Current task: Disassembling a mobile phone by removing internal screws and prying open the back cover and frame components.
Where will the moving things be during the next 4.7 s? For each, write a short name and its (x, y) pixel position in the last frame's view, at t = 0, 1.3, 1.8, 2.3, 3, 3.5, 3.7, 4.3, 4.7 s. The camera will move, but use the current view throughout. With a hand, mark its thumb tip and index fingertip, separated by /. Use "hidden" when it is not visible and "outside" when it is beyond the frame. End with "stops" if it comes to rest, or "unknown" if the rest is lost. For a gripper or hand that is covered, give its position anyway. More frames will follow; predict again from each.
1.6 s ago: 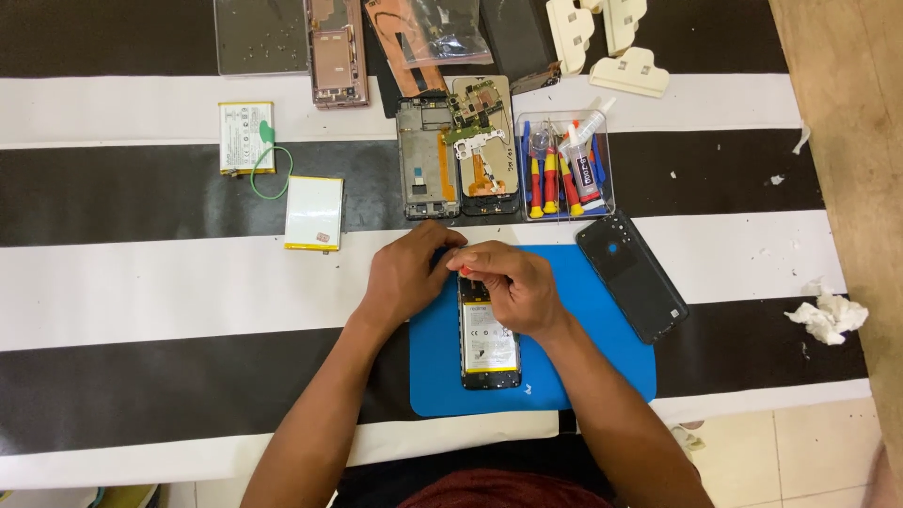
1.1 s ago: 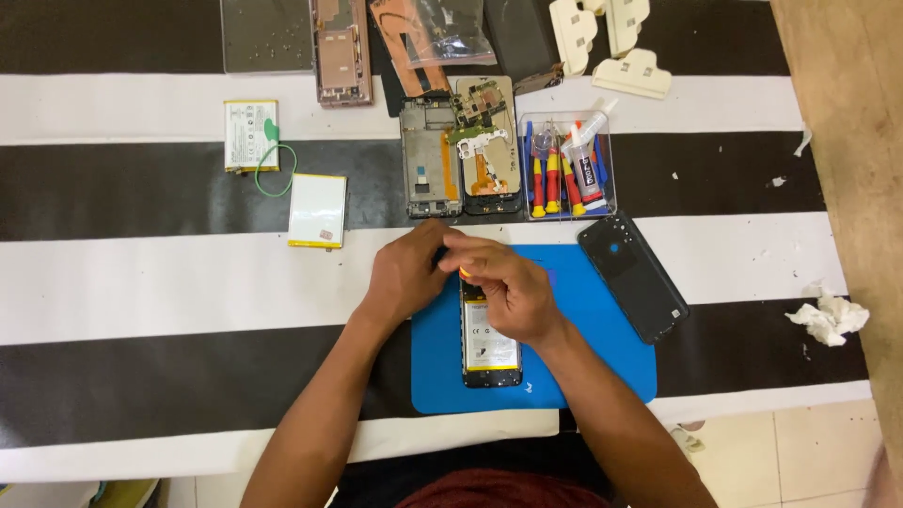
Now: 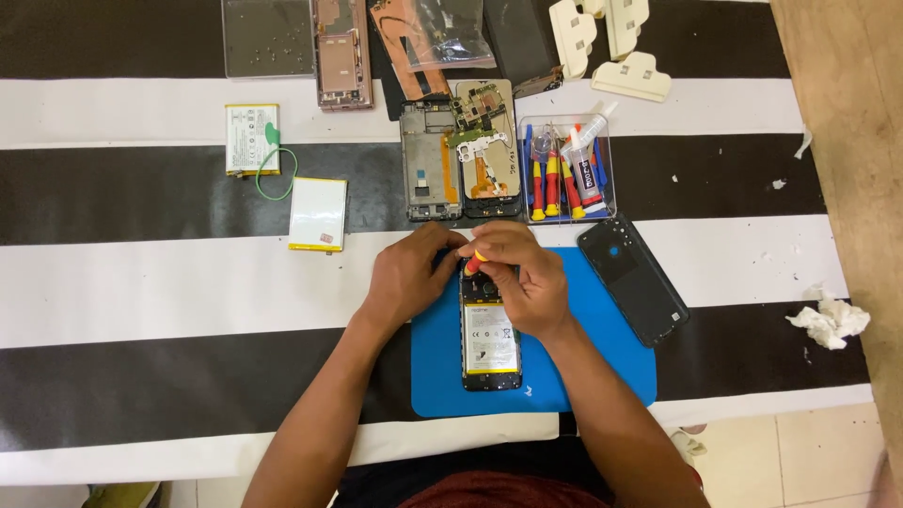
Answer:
red and yellow screwdriver: (474, 262) (467, 276) (467, 275) (468, 274) (606, 262) (591, 275) (580, 298) stops
right hand: (476, 262)/(473, 250) (463, 274)/(464, 268) (467, 278)/(458, 276) (475, 269)/(472, 258) (619, 236)/(640, 211) (567, 278)/(579, 248) (545, 285)/(543, 267) (539, 288)/(537, 267) (538, 273)/(537, 273)

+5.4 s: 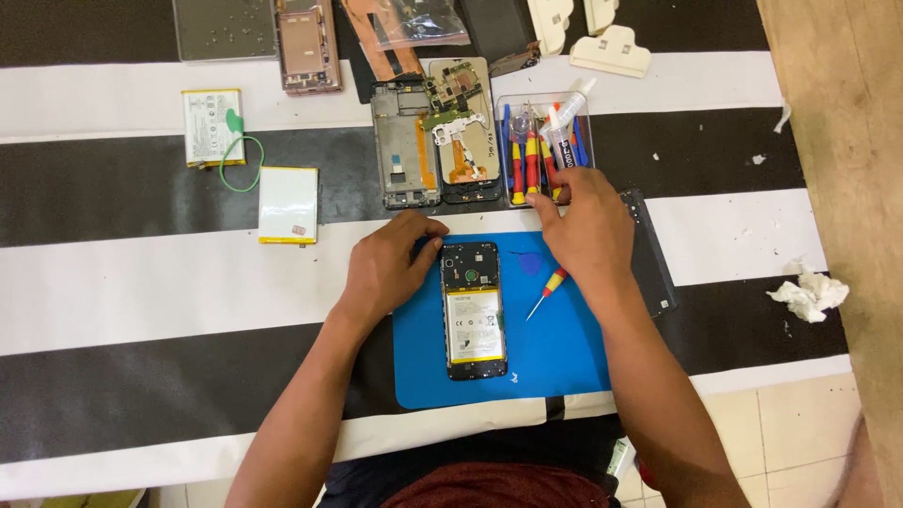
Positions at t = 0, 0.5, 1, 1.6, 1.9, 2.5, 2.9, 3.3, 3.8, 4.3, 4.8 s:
metal tweezers: hidden (562, 177) (506, 265) (555, 238) (607, 232) (556, 240) (528, 240) (527, 241) (526, 242) (533, 241) (561, 219)
left hand: (436, 238)/(444, 234) (436, 238)/(443, 234) (499, 284)/(511, 267) (443, 240)/(455, 227) stops
right hand: (534, 196)/(555, 181) (572, 204)/(578, 199) (479, 303)/(481, 291) (536, 269)/(544, 255) (578, 256)/(591, 241) (529, 269)/(538, 256) (509, 257)/(519, 253) (508, 258)/(515, 253) (506, 256)/(514, 252) (510, 255)/(518, 249) (539, 228)/(549, 223)

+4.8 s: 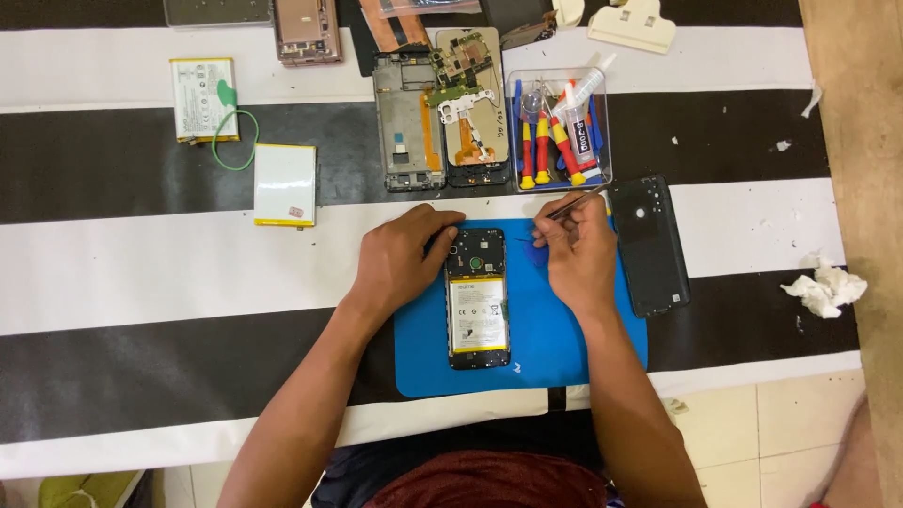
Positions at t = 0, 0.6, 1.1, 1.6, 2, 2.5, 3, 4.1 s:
red and yellow screwdriver: (591, 236) (591, 236) (591, 236) (591, 236) (591, 236) (586, 241) (557, 203) (544, 204)
metal tweezers: (571, 206) (573, 210) (562, 223) (557, 216) (479, 250) (436, 220) stops
left hand: (451, 227)/(461, 217) (453, 229)/(461, 217) (451, 228)/(461, 216) (451, 227)/(459, 217) (481, 272)/(491, 236) (439, 219)/(446, 212) (437, 209)/(444, 204) (439, 211)/(445, 206)
right hand: (547, 215)/(558, 210) (549, 215)/(561, 208) (534, 230)/(551, 219) (530, 225)/(545, 214) (480, 272)/(490, 250) (571, 241)/(606, 221) (556, 205)/(592, 164) (524, 219)/(572, 180)

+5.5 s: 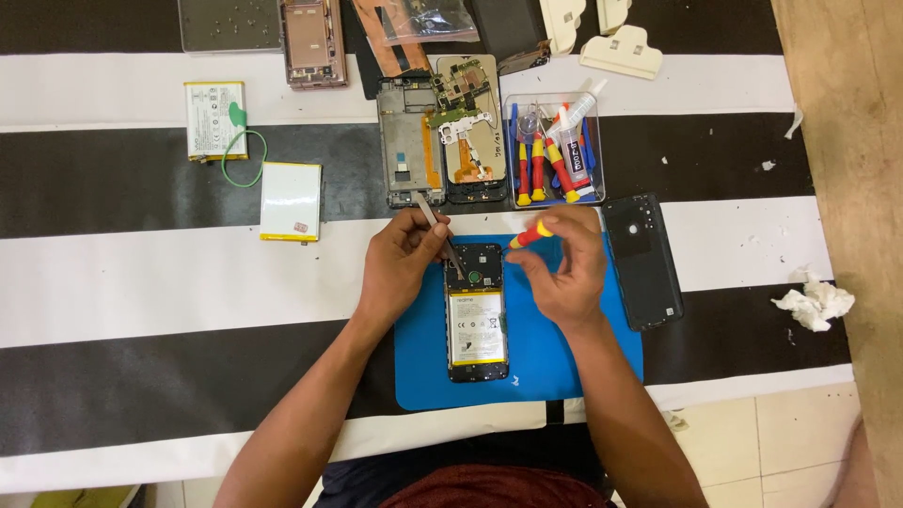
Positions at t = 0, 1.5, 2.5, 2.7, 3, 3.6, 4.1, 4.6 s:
red and yellow screwdriver: (526, 238) hidden (554, 311) stops
metal tweezers: (437, 231) (464, 273) (540, 212) (539, 213) (539, 212) (533, 210) stops
left hand: (439, 227)/(446, 222) (485, 279)/(477, 267) (452, 241)/(463, 226) stops
right hand: (513, 245)/(549, 219) (476, 300)/(473, 274) (525, 230)/(523, 217) (524, 229)/(522, 216) stops

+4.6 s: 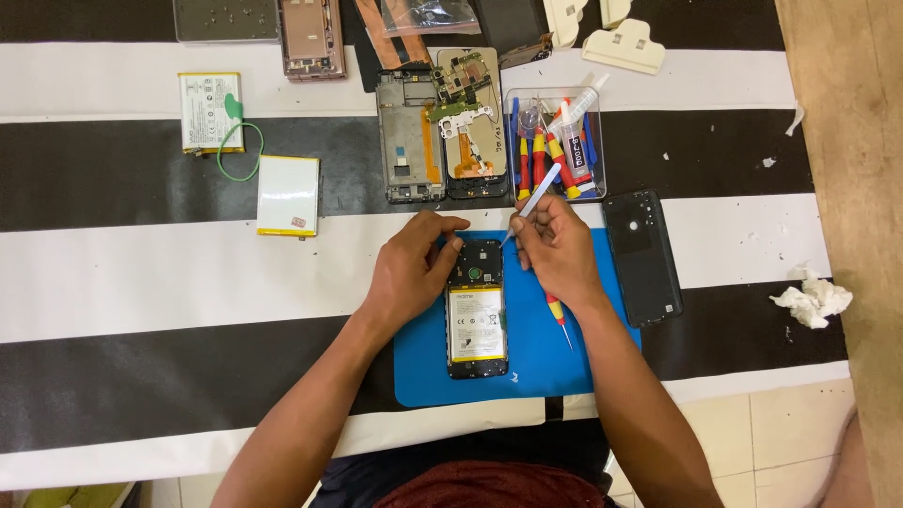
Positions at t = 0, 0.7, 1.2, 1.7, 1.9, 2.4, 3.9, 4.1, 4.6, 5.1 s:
metal tweezers: (533, 202) (535, 203) (537, 204) (542, 202) (558, 198) (544, 204) (553, 263) (554, 253) (543, 240) (533, 235)
left hand: (455, 239)/(466, 224) (460, 241)/(465, 237) (461, 240)/(463, 239) (460, 240)/(463, 239) (461, 241)/(464, 240) (462, 240)/(464, 239) (459, 238)/(456, 240) stops
right hand: (518, 221)/(516, 209) (519, 221)/(518, 206) (521, 222)/(520, 209) (526, 220)/(523, 206) (542, 216)/(543, 203) (524, 224)/(524, 210) (534, 277)/(544, 273) (533, 269)/(538, 257) (525, 263)/(525, 245) (520, 256)/(518, 229)

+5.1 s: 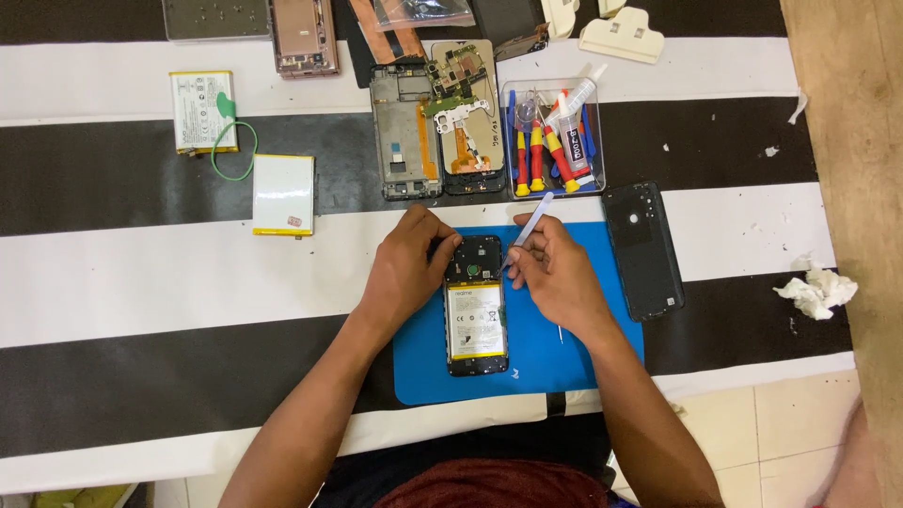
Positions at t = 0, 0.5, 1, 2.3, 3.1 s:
red and yellow screwdriver: (560, 333) (560, 333) (560, 333) (552, 263) (518, 270)
metal tweezers: (528, 231) (590, 219) (574, 230) stops
right hand: (517, 252)/(515, 224) (580, 247)/(602, 206) (588, 263)/(604, 254) (544, 272)/(590, 234) (515, 276)/(528, 251)

